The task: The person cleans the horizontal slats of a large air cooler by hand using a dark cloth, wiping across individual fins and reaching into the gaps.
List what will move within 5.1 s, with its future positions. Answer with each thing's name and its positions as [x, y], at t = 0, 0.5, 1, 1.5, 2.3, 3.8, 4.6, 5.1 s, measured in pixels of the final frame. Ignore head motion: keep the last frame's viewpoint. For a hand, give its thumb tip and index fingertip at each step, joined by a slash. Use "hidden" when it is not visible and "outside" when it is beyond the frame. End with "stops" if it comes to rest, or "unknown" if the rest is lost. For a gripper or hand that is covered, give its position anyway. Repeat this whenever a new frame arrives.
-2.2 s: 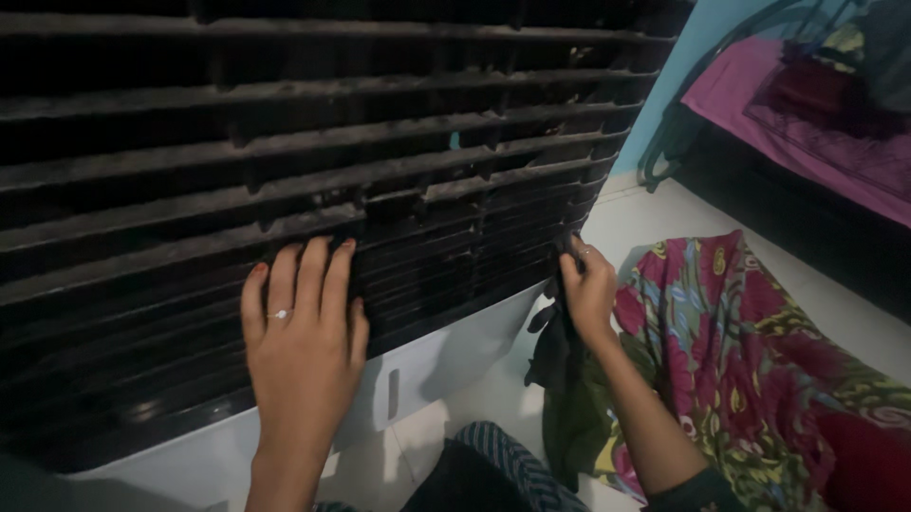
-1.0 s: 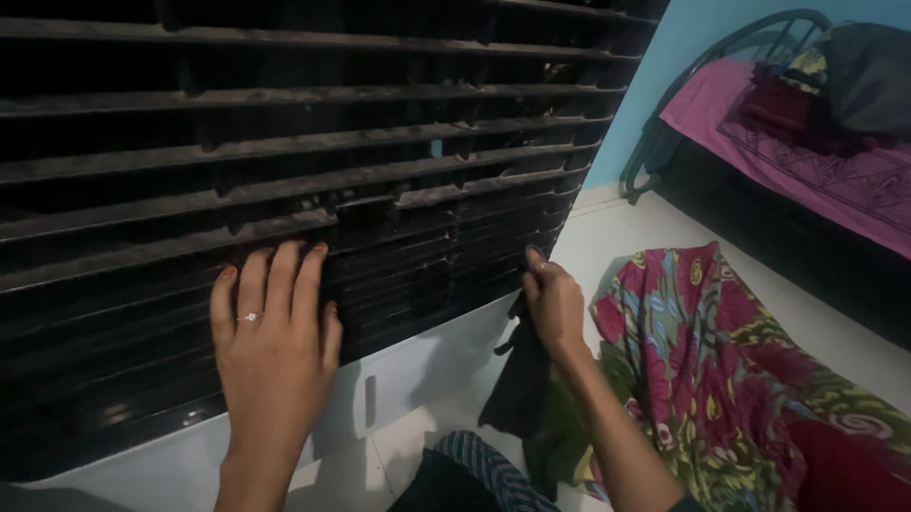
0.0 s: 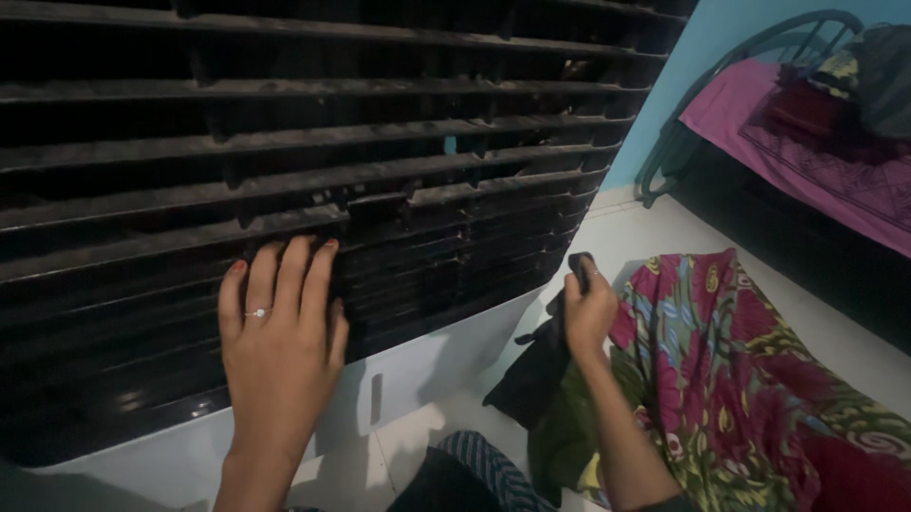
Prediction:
dark grey cloth: [538, 358] [546, 343] [505, 378] [471, 386] [413, 444] outside outside outside
left hand: [332, 305]/[325, 248] [330, 302]/[324, 246] [334, 305]/[323, 248] [334, 307]/[321, 252] [359, 398]/[344, 339] outside outside outside
right hand: [571, 274]/[585, 256] [566, 265]/[577, 254] [514, 298]/[529, 283] [465, 325]/[467, 302] [411, 426]/[411, 401] [341, 443]/[337, 422] [346, 245]/[359, 205] [337, 232]/[352, 188]

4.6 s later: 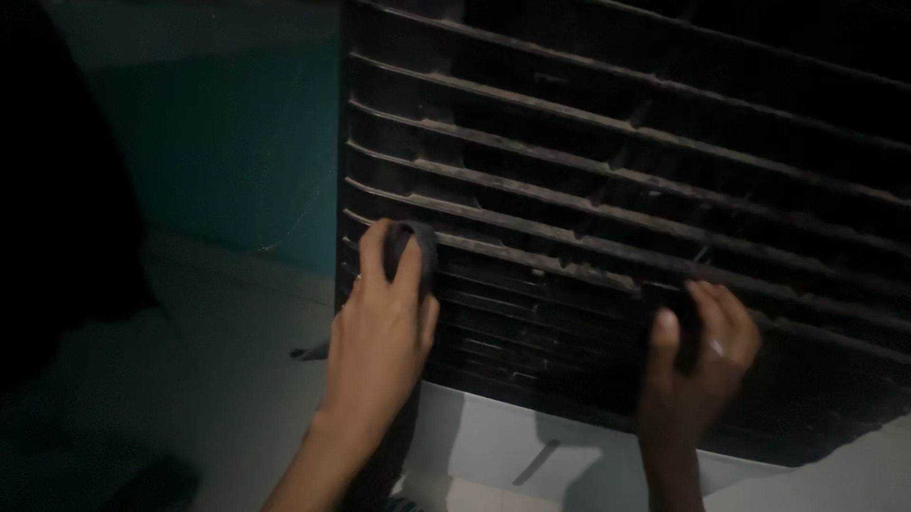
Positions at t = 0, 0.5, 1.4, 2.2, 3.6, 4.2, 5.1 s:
dark grey cloth: [407, 292] [382, 308] [470, 377] [461, 351] [388, 335] [365, 360] [394, 368]
left hand: [425, 297]/[410, 239] [404, 294]/[380, 233] [489, 331]/[482, 265] [483, 316]/[476, 258] [409, 287]/[389, 243] [375, 285]/[349, 243] [410, 297]/[404, 238]
right hand: [658, 325]/[684, 300] [649, 312]/[682, 285] [650, 324]/[681, 285] [645, 328]/[673, 290] [638, 336]/[672, 289] stops

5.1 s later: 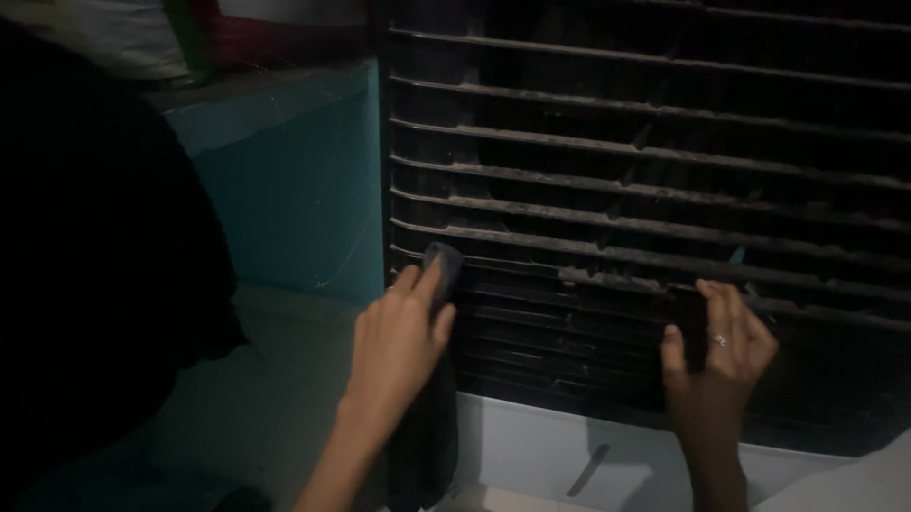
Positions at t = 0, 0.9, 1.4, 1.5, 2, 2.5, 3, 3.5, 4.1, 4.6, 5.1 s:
dark grey cloth: [431, 377] [383, 349] [400, 363] [412, 370] [449, 364] [443, 365] [512, 354] [556, 360] [542, 360] [535, 277] [571, 370]
left hand: [441, 310]/[432, 257] [381, 281]/[374, 243] [406, 298]/[397, 255] [423, 302]/[412, 255] [442, 292]/[426, 254] [449, 292]/[430, 252] [521, 303]/[507, 253] [560, 297]/[559, 272] [560, 367]/[545, 327] [538, 295]/[523, 272] [561, 300]/[559, 281]

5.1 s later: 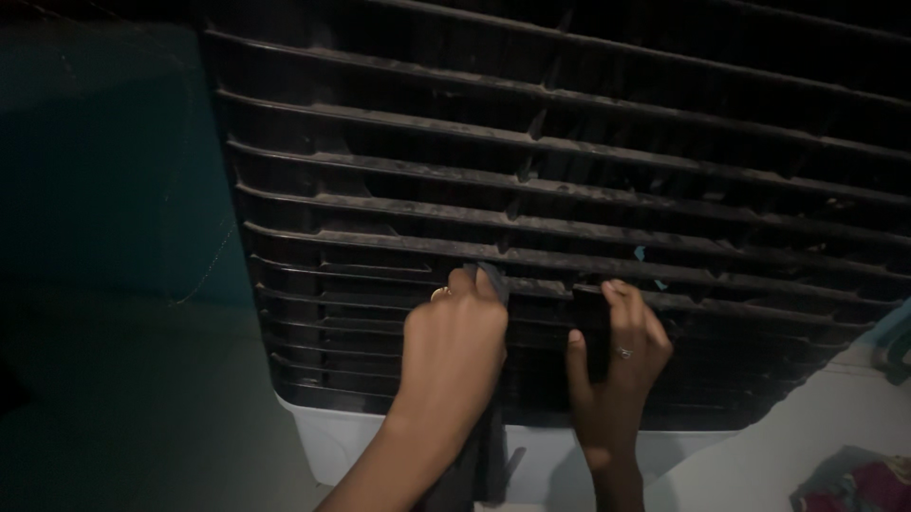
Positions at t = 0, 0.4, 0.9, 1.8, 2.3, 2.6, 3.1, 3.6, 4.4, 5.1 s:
dark grey cloth: [487, 384] [490, 295] [506, 359] [513, 315] [479, 376] [451, 413] [397, 396] [346, 440] [439, 357] [471, 379]
left hand: [474, 309]/[472, 288] [476, 312]/[475, 298] [516, 355]/[504, 296] [504, 320]/[493, 279] [492, 387]/[472, 323] [479, 358]/[480, 362] [389, 323]/[425, 356] [339, 309]/[348, 311] [465, 373]/[446, 291] [487, 332]/[477, 280]

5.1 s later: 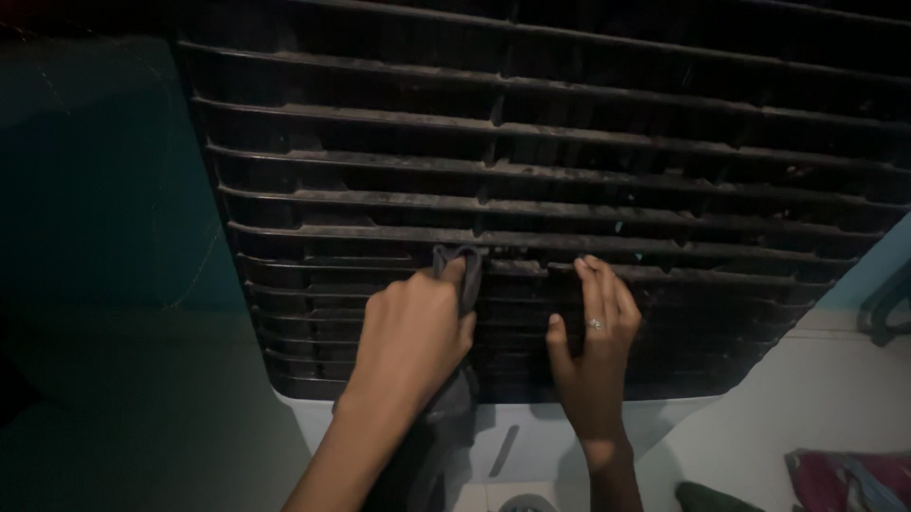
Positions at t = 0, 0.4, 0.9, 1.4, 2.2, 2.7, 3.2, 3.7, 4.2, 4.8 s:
dark grey cloth: [453, 363] [461, 376] [511, 341] [528, 359] [525, 375] [525, 342] [553, 331] [547, 333] [580, 323] [587, 323]
left hand: [464, 316]/[452, 267] [474, 382]/[470, 312] [511, 312]/[486, 267] [541, 316]/[523, 276] [525, 412]/[519, 342] [530, 376]/[519, 298] [550, 311]/[537, 256] [535, 326]/[536, 276] [585, 339]/[572, 272] [582, 332]/[579, 284]
right hand: [552, 319]/[580, 264] [551, 319]/[581, 267] [551, 317]/[580, 266] [557, 316]/[583, 266] [558, 314]/[585, 267] [584, 327]/[581, 280] [581, 337]/[586, 283] [581, 336]/[590, 287] [599, 324]/[614, 305] [607, 328]/[610, 310]

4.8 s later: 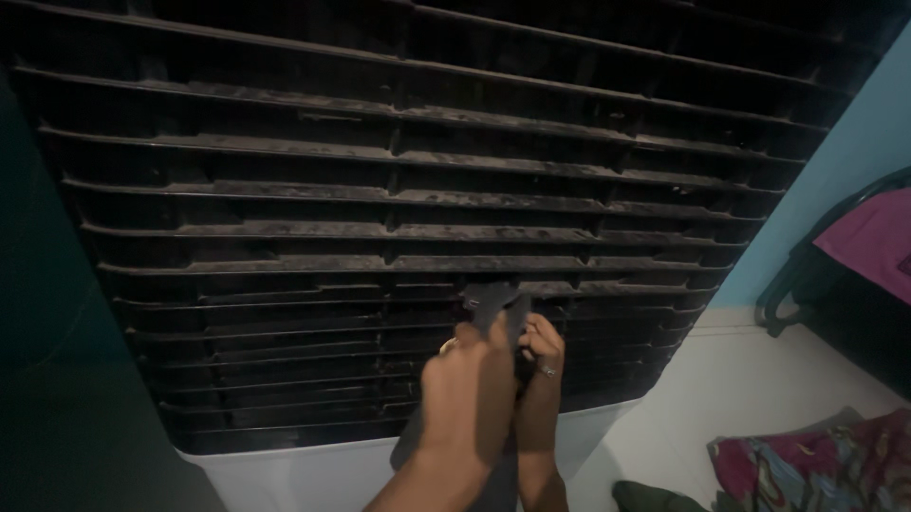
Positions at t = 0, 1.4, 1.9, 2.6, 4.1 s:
dark grey cloth: [497, 348] [477, 354] [434, 356] [437, 340] [334, 373]
left hand: [492, 358]/[487, 309] [456, 377]/[451, 314] [430, 331]/[403, 285] [416, 344]/[413, 281] [335, 360]/[304, 293]
right hand: [521, 349]/[523, 331] [512, 371]/[508, 336] [509, 375]/[506, 335] [505, 377]/[504, 336] [494, 379]/[496, 334]

